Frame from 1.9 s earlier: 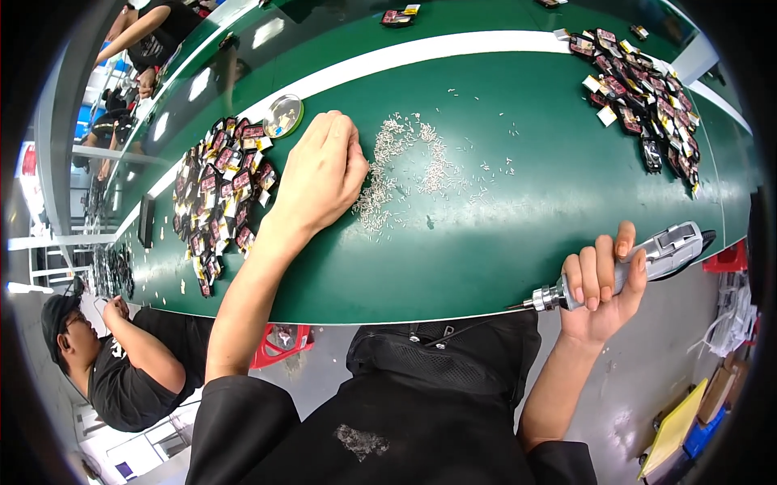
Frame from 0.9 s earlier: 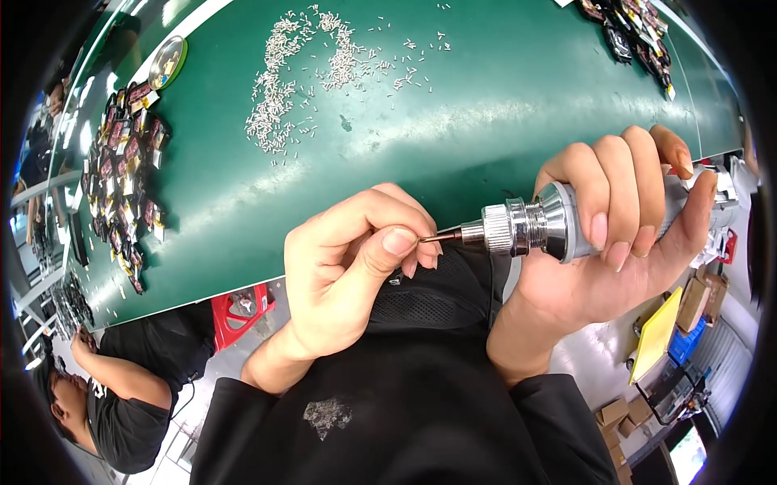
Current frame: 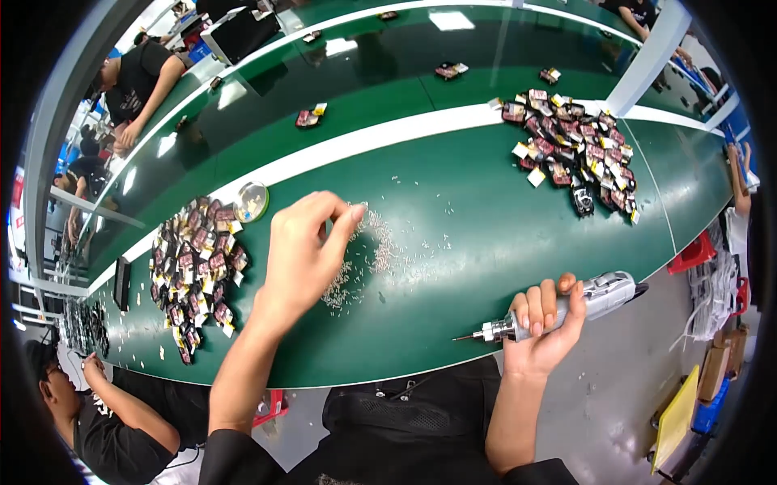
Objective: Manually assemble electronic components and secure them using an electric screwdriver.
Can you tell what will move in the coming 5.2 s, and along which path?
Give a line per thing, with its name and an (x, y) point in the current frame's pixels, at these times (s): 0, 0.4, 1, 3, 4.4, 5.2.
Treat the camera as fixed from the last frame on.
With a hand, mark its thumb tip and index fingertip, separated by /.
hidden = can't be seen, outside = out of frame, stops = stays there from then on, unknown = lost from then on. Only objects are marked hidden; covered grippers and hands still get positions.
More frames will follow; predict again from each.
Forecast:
silver electric screwdriver: (565, 308) (559, 305) (554, 350) (578, 310) (551, 308) (545, 350)
black electronic module with battery: (310, 116) (303, 107) (499, 314) (508, 323) hidden hidden
tiny silver screw: (454, 339) (454, 348) (455, 394) hidden hidden hidden
left hand: (354, 211)/(349, 214) (308, 117)/(292, 107) (471, 330)/(497, 303) (476, 342)/(491, 321) (315, 247)/(320, 234) (416, 365)/(416, 361)
right hand: (585, 284)/(568, 287) (579, 283)/(564, 292) (571, 336)/(552, 343) (638, 293)/(594, 298) (580, 282)/(560, 288) (615, 316)/(592, 313)

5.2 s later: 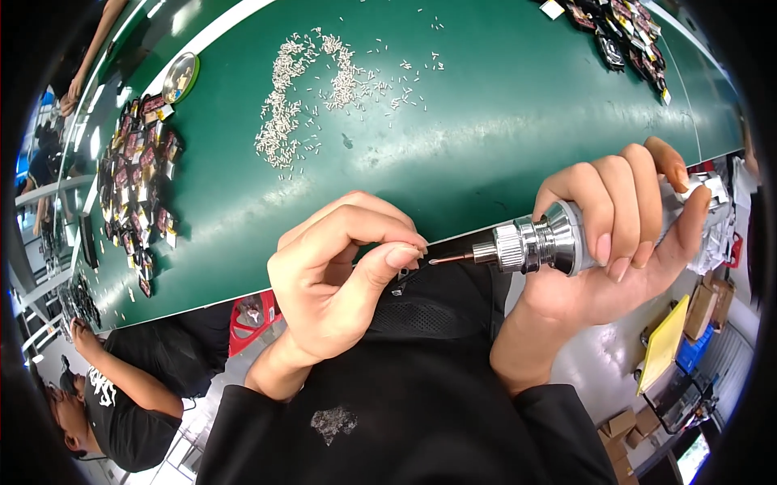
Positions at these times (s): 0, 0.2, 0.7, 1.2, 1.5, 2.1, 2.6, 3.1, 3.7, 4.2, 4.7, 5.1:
silver electric screwdriver: (613, 227) (615, 239) (612, 217) (608, 193) (608, 184) (616, 233) (594, 233) (642, 245) (647, 187) (642, 162) (653, 180) (664, 195)
black electronic module with battery: hidden hidden hidden hidden outside (572, 171) (583, 192) (553, 193) (537, 195) (537, 194) (537, 193) hidden
tiny silver screw: (422, 252) (423, 258) (450, 236) (474, 210) (471, 213) (492, 268) (511, 263) (530, 259) (541, 187) hidden hidden hidden
left hand: (412, 247)/(411, 240) (412, 250)/(425, 253) (434, 232)/(434, 232) outside/(240, 5) outside (478, 195)/(519, 159) (496, 207)/(532, 178) (481, 222)/(519, 188) (478, 214)/(510, 187) unknown
right hand: (707, 193)/(684, 178) (715, 212)/(691, 193) (701, 193)/(675, 175) (636, 166)/(622, 168) (622, 157)/(610, 161) (617, 214)/(605, 216) (573, 218)/(559, 217) (684, 247)/(658, 236) (716, 189)/(681, 166) (699, 127)/(665, 125) (709, 182)/(651, 163) (694, 218)/(666, 182)

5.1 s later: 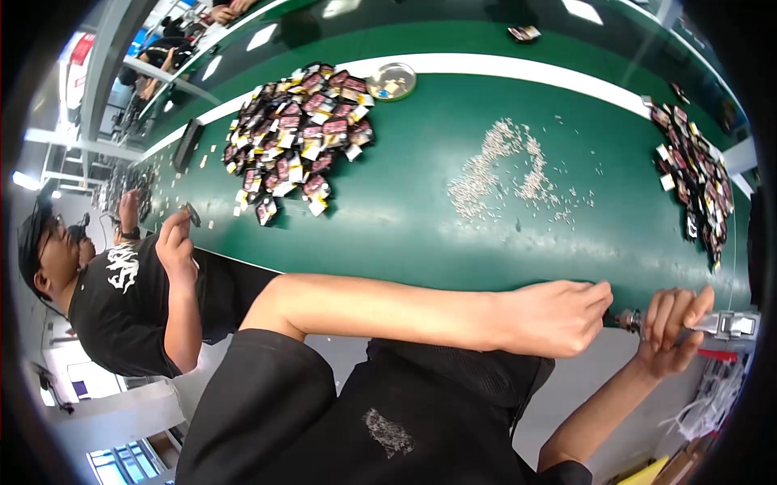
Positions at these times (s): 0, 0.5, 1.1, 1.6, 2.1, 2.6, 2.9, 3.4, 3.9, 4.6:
silver electric screwdriver: (686, 323) (663, 305) (647, 304) (648, 313) (657, 324) (648, 328) (651, 313) (657, 321) (664, 334) (648, 359)
tiny silver screw: hidden hidden hidden hidden (539, 310) (544, 310) (556, 301) (574, 306) (580, 310) hidden
left hand: (569, 329)/(584, 307) (233, 161)/(226, 144) (485, 117)/(493, 106) (491, 127)/(492, 122) (539, 298)/(538, 298) (540, 307)/(540, 310) (547, 293)/(545, 298) (563, 303)/(567, 303) (439, 26)/(411, 23) (574, 321)/(598, 285)
right hand: (699, 338)/(690, 316) (682, 299)/(669, 296) (665, 294)/(651, 294) (669, 301)/(655, 301) (708, 313)/(697, 303) (703, 322)/(691, 312) (697, 303)/(687, 294) (687, 306)/(677, 305) (689, 320)/(685, 316) (676, 348)/(669, 345)

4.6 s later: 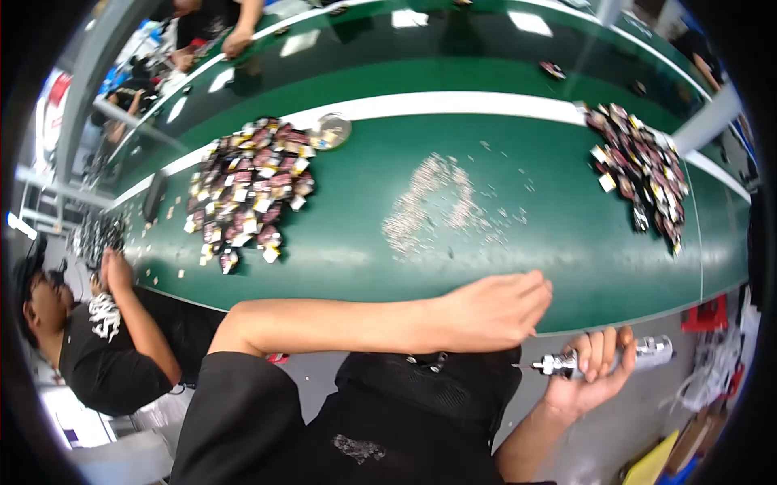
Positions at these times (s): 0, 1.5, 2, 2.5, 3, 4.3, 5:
silver electric screwdriver: (607, 356) (568, 339) (624, 323) (611, 303) (607, 294) (596, 300) (599, 294)
tiny silver screw: hidden hidden (551, 312) (543, 296) hidden hidden hidden
left hand: (522, 332)/(541, 296) (503, 311)/(532, 294) (497, 314)/(527, 297) (498, 319)/(527, 298) (502, 317)/(531, 297) (385, 111)/(388, 81) (471, 143)/(472, 137)
right hand: (637, 340)/(627, 340) (548, 329)/(541, 332) (681, 321)/(653, 307) (668, 294)/(634, 288) (658, 276)/(617, 276) (614, 282)/(597, 286) (613, 282)/(598, 284)

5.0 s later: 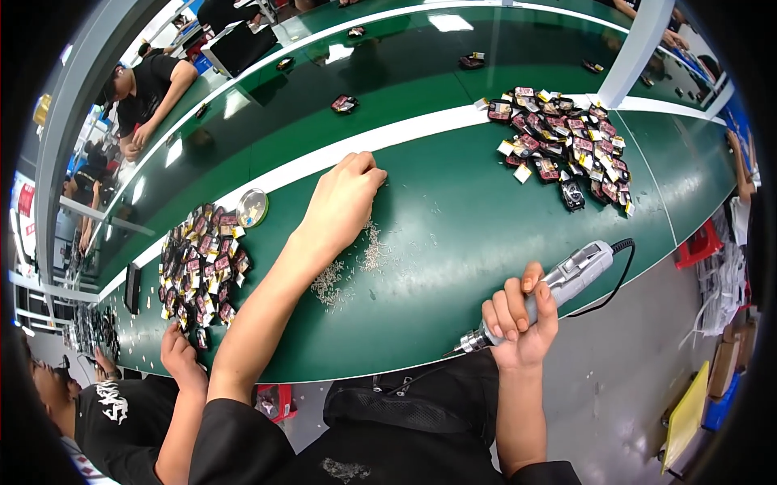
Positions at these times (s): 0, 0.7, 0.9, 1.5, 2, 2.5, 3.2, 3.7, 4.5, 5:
silver electric screwdriver: (534, 299) (544, 318) (534, 344) (540, 342) (537, 337) (567, 320) (552, 345) (522, 354) (569, 350) (567, 314)
black electronic module with battery: (345, 104) (345, 104) (345, 104) (345, 104) (345, 104) (345, 104) (479, 310) (481, 324) (475, 327) (465, 323)
tiny silver screw: hidden hidden (420, 353) (428, 358) (448, 350) (464, 340) (452, 378) (431, 389) (481, 362) (486, 320)
left hand: (379, 185)/(379, 178) (390, 306)/(388, 312) (413, 346)/(416, 350) (422, 356)/(428, 357) (439, 348)/(434, 350) (325, 174)/(314, 158) (449, 320)/(475, 285) (454, 325)/(474, 307) (444, 344)/(468, 319) (445, 341)/(468, 319)
right hand: (548, 283)/(532, 289) (573, 282)/(555, 289) (600, 308)/(574, 309) (608, 312)/(581, 312) (597, 308)/(565, 312) (604, 292)/(589, 295) (565, 325)/(552, 330) (521, 338)/(512, 342) (621, 328)/(594, 324) (624, 300)/(590, 297)

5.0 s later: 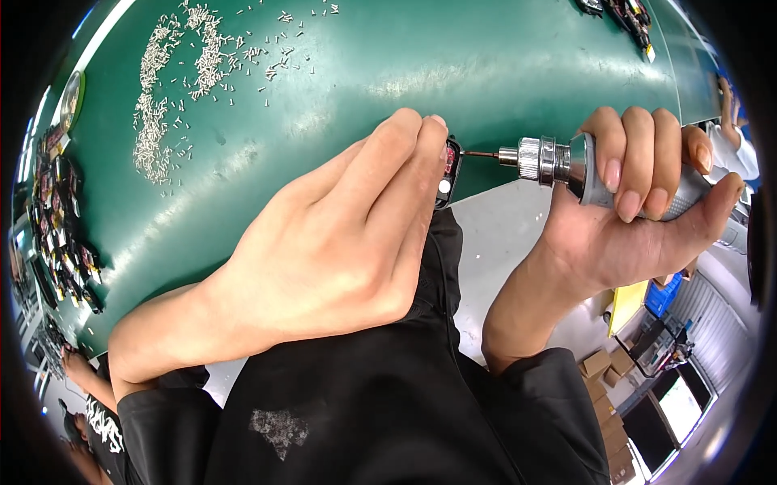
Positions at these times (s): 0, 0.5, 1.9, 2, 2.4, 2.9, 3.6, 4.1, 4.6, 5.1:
silver electric screwdriver: (637, 173) (621, 169) (570, 135) (556, 125) (568, 141) (567, 145) (583, 257) (574, 254) (571, 229) (570, 253)
tiny silver screw: hidden hidden hidden hidden hidden hidden (250, 266) (294, 287) (310, 277) (345, 250)
left hand: (379, 196)/(422, 151) (380, 188)/(423, 146) (44, 276)/(28, 265) (45, 248)/(28, 230) (149, 75)/(152, 53) (137, 59)/(127, 62) (227, 271)/(266, 259) (272, 281)/(314, 283) (291, 274)/(320, 279) (326, 251)/(326, 251)
right hand: (739, 203)/(699, 167) (728, 190)/(686, 156) (621, 97)/(575, 93) (599, 83)/(555, 88) (607, 110)/(563, 112) (604, 108)/(570, 111) (743, 220)/(722, 202) (749, 238)/(725, 200) (732, 194)/(702, 165) (748, 252)/(719, 208)

